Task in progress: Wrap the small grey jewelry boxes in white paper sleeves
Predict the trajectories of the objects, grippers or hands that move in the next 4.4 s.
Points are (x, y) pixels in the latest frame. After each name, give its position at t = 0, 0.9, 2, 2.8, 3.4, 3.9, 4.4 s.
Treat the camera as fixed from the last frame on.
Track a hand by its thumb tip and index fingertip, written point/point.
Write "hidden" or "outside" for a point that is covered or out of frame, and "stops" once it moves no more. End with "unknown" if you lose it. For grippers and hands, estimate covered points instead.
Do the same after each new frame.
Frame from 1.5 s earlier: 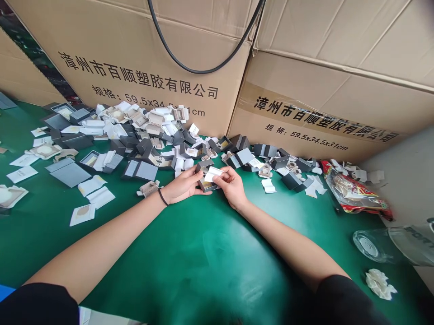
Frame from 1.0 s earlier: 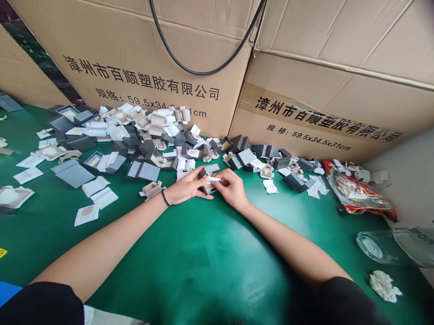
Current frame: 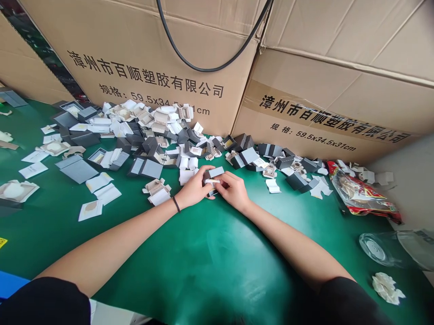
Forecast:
left hand: (213, 186)/(216, 169) (213, 184)/(215, 170) (214, 189)/(218, 177) (217, 188)/(216, 179) (212, 185)/(214, 173) (214, 186)/(215, 171) (210, 181)/(213, 166)
right hand: (217, 183)/(214, 183) (216, 183)/(214, 182) (215, 181)/(218, 186) (218, 180)/(216, 183) (219, 183)/(210, 175) (219, 183)/(209, 173) (221, 187)/(208, 181)

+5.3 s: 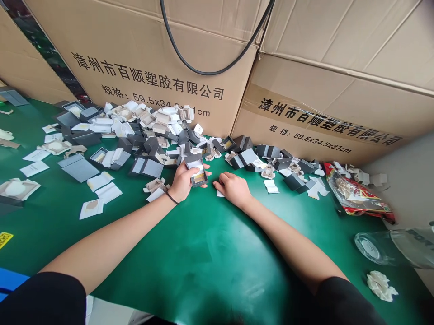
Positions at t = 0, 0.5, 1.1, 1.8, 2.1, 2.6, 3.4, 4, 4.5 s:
small grey hinged jewelry box: (196, 172) (203, 178) (206, 176) (210, 182) (211, 182) (212, 182) (209, 180) (211, 181) (215, 182)
flat white paper card: (220, 192) (223, 183) (226, 169) (220, 175) (221, 172) (220, 171) (218, 172) (216, 177) (214, 180)
left hand: (201, 169)/(203, 162) (206, 172)/(212, 167) (209, 171)/(212, 165) (214, 172)/(217, 169) (213, 173)/(218, 167) (213, 177)/(217, 168) (212, 172)/(214, 169) (212, 178)/(215, 171) (215, 179)/(217, 176)
right hand: (215, 183)/(222, 185) (223, 171)/(227, 180) (225, 170)/(224, 167) (225, 179)/(220, 174) (225, 174)/(223, 168) (225, 174)/(223, 166) (225, 177)/(220, 170) (224, 179)/(217, 174) (221, 179)/(214, 175)

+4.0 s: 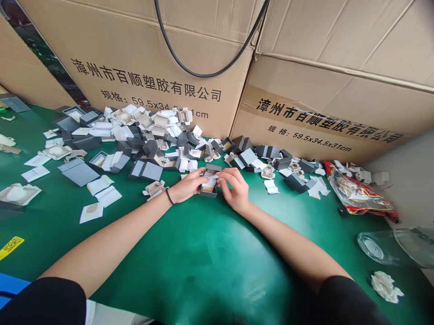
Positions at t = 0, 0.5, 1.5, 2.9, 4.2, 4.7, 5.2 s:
small grey hinged jewelry box: (210, 182) (214, 183) (210, 184) (199, 191) (94, 138) (127, 130) (143, 141)
flat white paper card: (214, 179) (213, 182) hidden hidden (225, 203) stops
pile of grey boxes and white inserts: (134, 141) (134, 141) (134, 141) (134, 141) (135, 142) (156, 151) (156, 163)
left hand: (211, 179)/(214, 173) (214, 180)/(216, 178) (215, 177)/(217, 174) (207, 175)/(209, 184) (102, 131)/(99, 138) (132, 125)/(132, 129) (147, 135)/(150, 133)
right hand: (223, 180)/(216, 176) (220, 181)/(213, 177) (219, 179)/(210, 172) (213, 187)/(205, 176) (207, 187)/(200, 186) (198, 132)/(202, 131) (205, 153)/(200, 147)

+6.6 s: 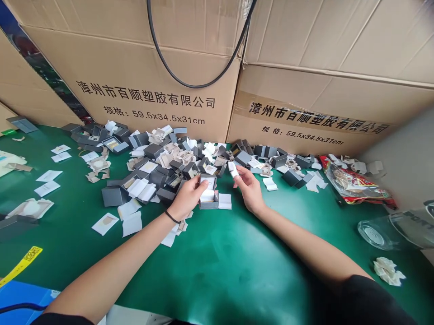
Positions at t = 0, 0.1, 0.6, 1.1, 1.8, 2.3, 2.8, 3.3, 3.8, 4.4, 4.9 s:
small grey hinged jewelry box: (208, 192) (209, 193) (209, 194) (210, 194) (215, 192) (217, 190) (218, 190) (216, 187) (216, 187) (212, 185) (210, 184)
folded white cardboard insert: (233, 170) (233, 170) (233, 177) (232, 178) (230, 178) (221, 190) (223, 191) (222, 187) (221, 189) (218, 187) (216, 187)
left hand: (211, 181)/(213, 180) (211, 182)/(213, 180) (210, 182)/(208, 180) (211, 186)/(213, 174) (213, 192)/(212, 172) (216, 196)/(213, 178) (219, 199)/(215, 182) (220, 194)/(214, 179) (217, 194)/(212, 177) (217, 191)/(212, 176) (217, 190)/(211, 175)
right hand: (235, 177)/(235, 167) (234, 179)/(235, 167) (229, 183)/(230, 174) (232, 181)/(237, 176) (227, 188)/(231, 181) (218, 204)/(219, 191) (219, 202)/(222, 191) (219, 198)/(222, 188) (218, 198)/(218, 189) (223, 197)/(216, 191) (222, 197)/(215, 192)

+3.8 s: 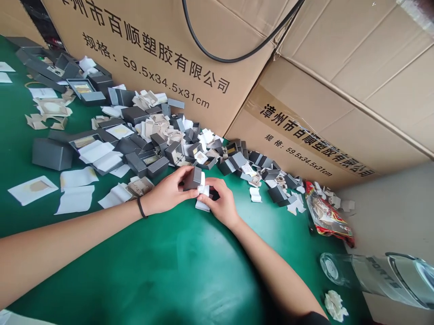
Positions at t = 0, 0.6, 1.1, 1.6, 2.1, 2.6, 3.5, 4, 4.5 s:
right hand: (198, 197)/(201, 186) (204, 196)/(197, 187) (202, 196)/(196, 187) (201, 197)/(205, 187) (198, 197)/(201, 186) (198, 196)/(198, 190) (200, 195)/(197, 192) (197, 196)/(195, 195) (199, 196)/(194, 194)

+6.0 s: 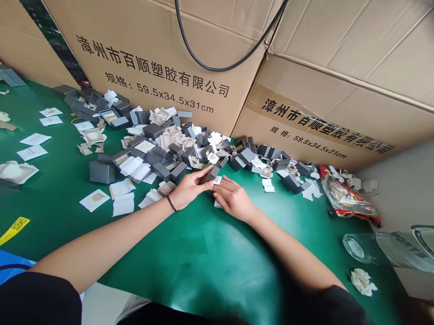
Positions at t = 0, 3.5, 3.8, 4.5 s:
small grey hinged jewelry box: (211, 176) (207, 188) (207, 188) (209, 193)
folded white cardboard insert: (217, 181) (207, 190) (209, 191) (208, 187)
left hand: (214, 182)/(212, 165) (211, 176)/(210, 176) (214, 178)/(211, 177) (206, 170)/(205, 189)

